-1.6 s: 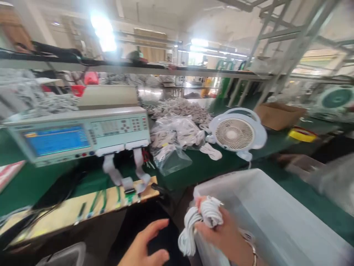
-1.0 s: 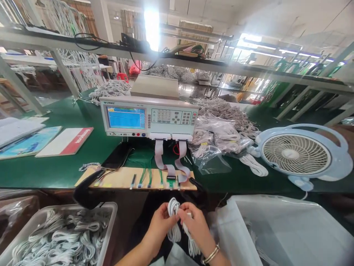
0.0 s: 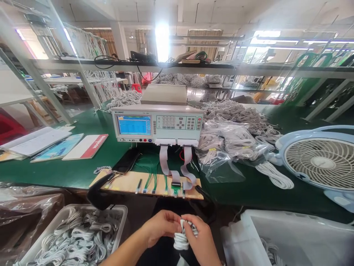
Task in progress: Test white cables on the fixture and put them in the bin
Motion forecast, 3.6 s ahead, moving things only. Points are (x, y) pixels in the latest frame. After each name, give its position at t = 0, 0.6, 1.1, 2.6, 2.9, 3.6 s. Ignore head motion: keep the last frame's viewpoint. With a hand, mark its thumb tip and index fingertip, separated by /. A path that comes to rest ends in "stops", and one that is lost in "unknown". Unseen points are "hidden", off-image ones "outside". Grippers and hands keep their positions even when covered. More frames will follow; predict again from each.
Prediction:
coiled white cable: (181, 237) (186, 223) (185, 218) (179, 202) (175, 212) (180, 219)
left hand: (182, 225)/(182, 225) (179, 204)/(178, 210) (176, 200)/(174, 207) (171, 190)/(179, 198) (171, 194)/(179, 203) (175, 199)/(179, 208)
right hand: (185, 221)/(181, 219) (186, 207)/(183, 209) (184, 203)/(181, 201) unknown

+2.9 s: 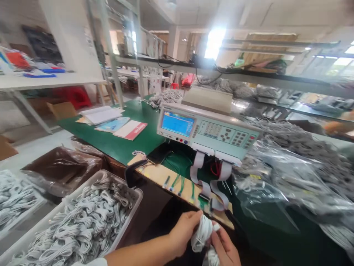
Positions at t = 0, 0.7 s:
coiled white cable: (202, 233) (205, 243)
left hand: (202, 210)/(207, 224) (203, 217)/(204, 230)

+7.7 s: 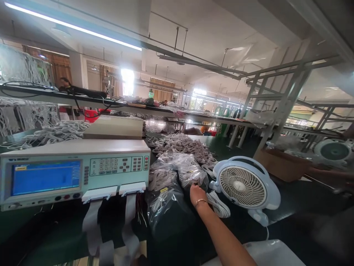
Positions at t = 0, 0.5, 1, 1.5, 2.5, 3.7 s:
right hand: (190, 189)/(193, 188) outside outside outside outside outside

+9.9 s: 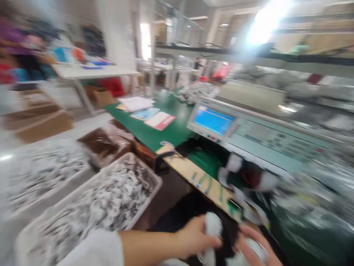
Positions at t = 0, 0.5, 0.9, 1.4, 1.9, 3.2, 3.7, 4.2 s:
coiled white cable: (255, 250) outside hidden hidden hidden hidden hidden hidden
coiled white cable: (212, 233) (220, 240) outside (243, 263) (244, 265) (246, 242) hidden hidden
left hand: (226, 249)/(224, 234) (228, 257)/(224, 229) (243, 255)/(240, 259) (243, 241)/(234, 243) (240, 237)/(231, 237) (241, 221)/(244, 236) (153, 213)/(154, 205) (208, 227)/(206, 238)
right hand: (231, 226)/(226, 226) (224, 248)/(223, 244) (245, 260)/(238, 258) (251, 247)/(241, 240) (248, 243)/(244, 241) unknown

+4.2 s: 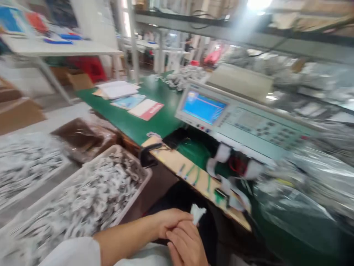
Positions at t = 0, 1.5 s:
left hand: (195, 218)/(194, 228) (222, 226)/(219, 215)
right hand: (176, 246)/(167, 240) (233, 228)/(227, 224)

